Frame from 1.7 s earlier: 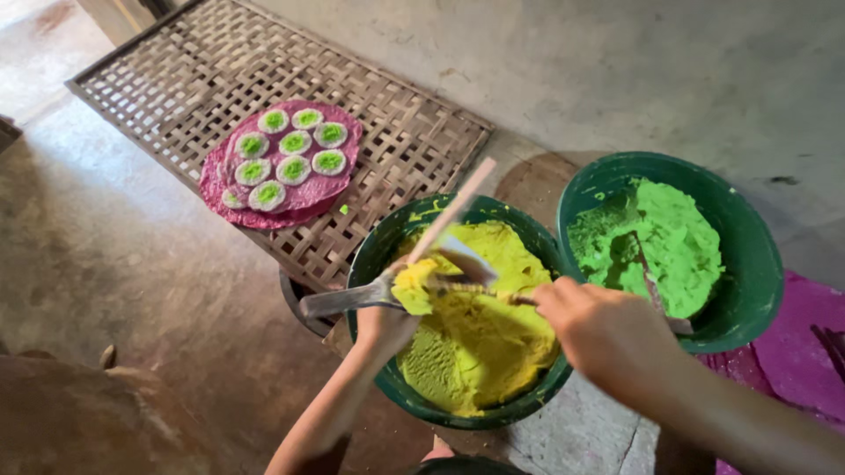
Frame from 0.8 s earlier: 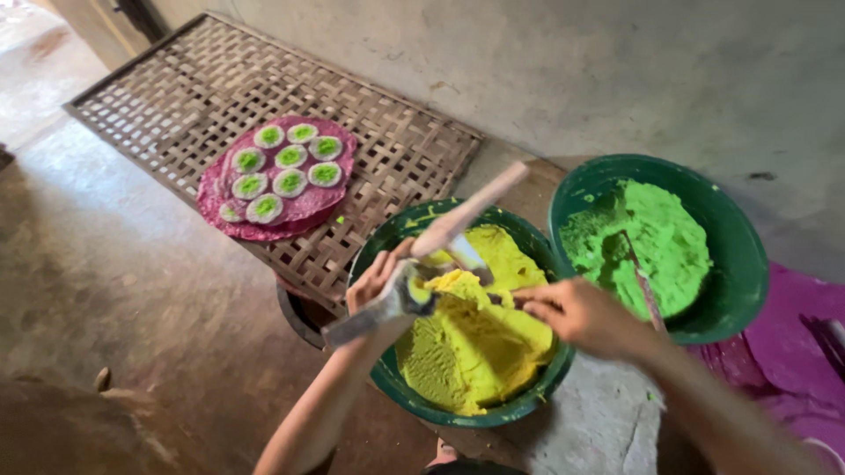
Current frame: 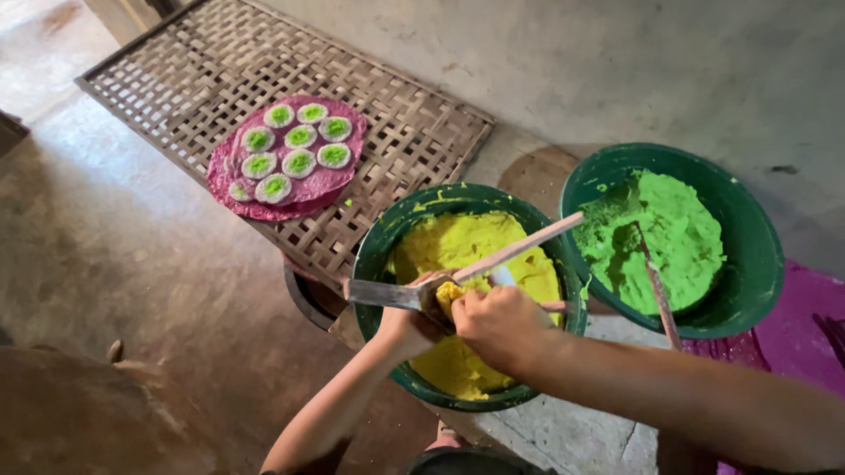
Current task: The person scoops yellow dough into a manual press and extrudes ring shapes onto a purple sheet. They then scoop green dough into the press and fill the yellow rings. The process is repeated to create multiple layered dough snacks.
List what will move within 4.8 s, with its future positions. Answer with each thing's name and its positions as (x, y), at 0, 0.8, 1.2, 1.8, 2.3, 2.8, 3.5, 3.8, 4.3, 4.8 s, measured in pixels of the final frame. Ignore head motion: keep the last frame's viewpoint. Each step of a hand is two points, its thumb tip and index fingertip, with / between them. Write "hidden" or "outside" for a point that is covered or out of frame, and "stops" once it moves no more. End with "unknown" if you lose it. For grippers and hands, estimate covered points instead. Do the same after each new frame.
wooden dough press with brass barrel and white plunger: (436, 296) (421, 261) (394, 271) (363, 250) (518, 332) outside outside outside outside outside
wooden spatula with yellow dough: (544, 307) (489, 289) (538, 224) (473, 285) (441, 335) (409, 386) stops
stack of round purple sheets: (802, 455) (802, 455) (802, 455) (802, 455) (802, 455) (802, 455) (802, 455) outside outside outside
left hand: (457, 316)/(446, 275) (444, 273)/(428, 234) (406, 309)/(411, 283) (398, 278)/(390, 250) (525, 390)/(537, 355) outside outside (765, 465)/(737, 424) outside outside
right hand: (474, 321)/(475, 314) (497, 303)/(495, 279) (565, 245)/(548, 210) (503, 317)/(481, 285) (597, 347)/(565, 285) outside outside outside outside outside

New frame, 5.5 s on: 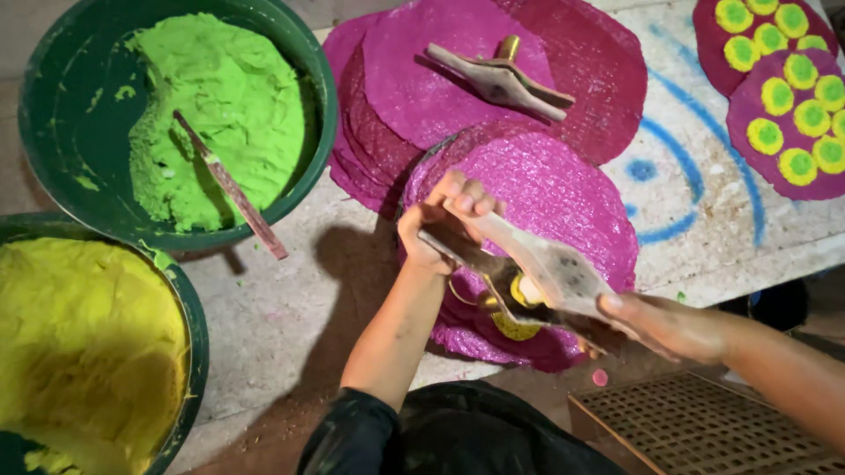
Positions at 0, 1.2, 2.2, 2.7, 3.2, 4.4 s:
wooden dough press with brass barrel and white plunger: (535, 277) (488, 259) (682, 308) (679, 316) (676, 320) (655, 310)
thin pale ring mold: (471, 284) (471, 284) (484, 272) (484, 278) (480, 281) (476, 283)
left hand: (417, 210)/(446, 199) (388, 177)/(407, 185) (483, 305)/(507, 280) (483, 305)/(503, 281) (479, 292)/(499, 269) (474, 290)/(482, 243)
right hand: (611, 298)/(580, 315) (537, 277)/(531, 308) (745, 389)/(637, 329) (742, 394)/(644, 331) (725, 398)/(647, 339) (705, 387)/(631, 332)

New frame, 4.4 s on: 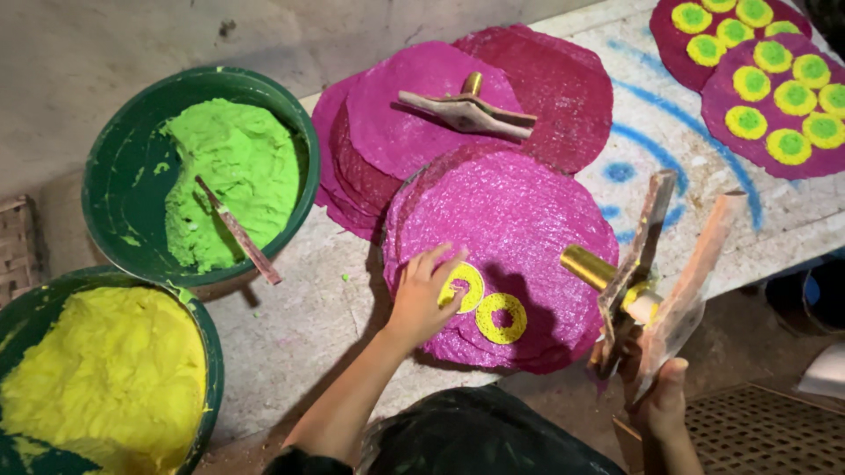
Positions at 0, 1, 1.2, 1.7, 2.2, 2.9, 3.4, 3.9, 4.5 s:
wooden dough press with brass barrel and white plunger: (636, 301) (594, 272) (505, 248) (440, 210) (446, 202) (490, 190) (584, 228) (625, 255) (619, 259)
thin pale ring mold: (459, 288) (451, 230) (439, 234) (439, 234) (439, 234) (439, 234) (437, 237) (440, 242) (441, 244)
left hand: (462, 296)/(464, 251) (450, 238)/(430, 190) (388, 179)/(451, 166) (332, 169)/(360, 172) (355, 165)/(378, 164) (394, 168)/(426, 162) (459, 246)/(462, 224) (457, 258)/(461, 230) (454, 257)/(457, 230)
right hand: (688, 371)/(619, 327) (642, 322)/(585, 308) (563, 270)/(542, 304) (480, 207)/(501, 243) (483, 205)/(507, 224) (546, 197)/(557, 225) (635, 268)/(580, 277) (665, 303)/(614, 288) (656, 304)/(608, 291)

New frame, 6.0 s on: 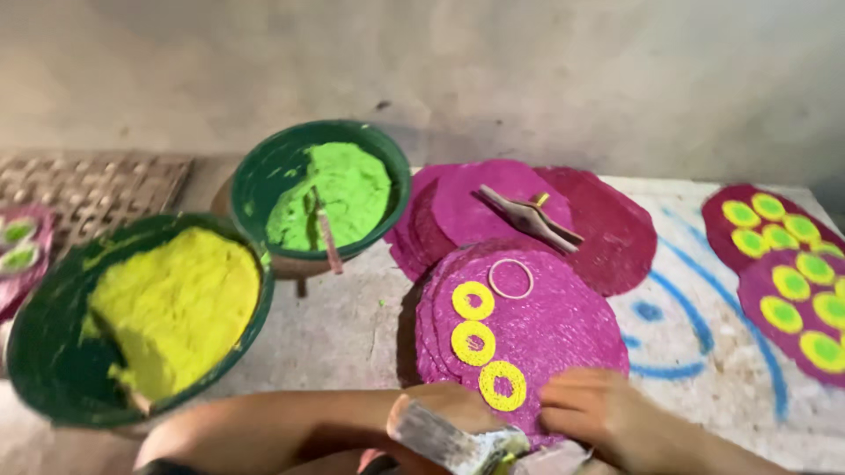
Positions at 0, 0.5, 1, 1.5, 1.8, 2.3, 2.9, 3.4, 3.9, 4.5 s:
wooden dough press with brass barrel and white plunger: (495, 451) (290, 411) (0, 291) (0, 312) outside outside (58, 281) (57, 280) (42, 266) (19, 246)
wooden spatula with yellow dough: (135, 396) (135, 396) (135, 396) (99, 307) (83, 305) (141, 332) (53, 253) (9, 253) (43, 255) (126, 302)
left hand: (484, 457)/(502, 451) (254, 402)/(263, 392) (31, 303)/(33, 289) (29, 305)/outside (19, 306)/outside (21, 296)/outside (88, 285)/(64, 258) (82, 287)/(60, 260) (69, 262)/(40, 243) (8, 249)/(6, 233)
right hand: outside/(550, 422) (384, 369)/(363, 347) (92, 207)/(71, 163) (148, 306)/(153, 297) (128, 299)/(128, 301) (173, 324)/(161, 332) (110, 258)/(114, 253) (83, 255)/(85, 252) (103, 273)/(92, 251) (169, 313)/(170, 304)

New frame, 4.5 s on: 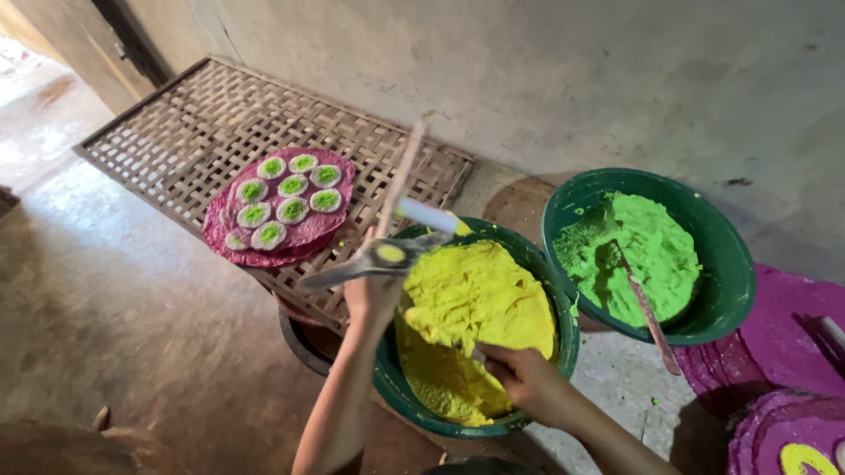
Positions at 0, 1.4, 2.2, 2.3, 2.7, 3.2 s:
wooden dough press with brass barrel and white plunger: (392, 251) outside outside outside outside outside
wooden spatula with yellow dough: (473, 352) (528, 437) stops
stack of round purple sheets: (792, 439) (792, 439) outside outside outside outside
left hand: (386, 252)/(385, 233) outside (762, 427)/(771, 422) (722, 446)/(722, 429) outside outside
right hand: (492, 371)/(484, 354) outside outside outside outside outside

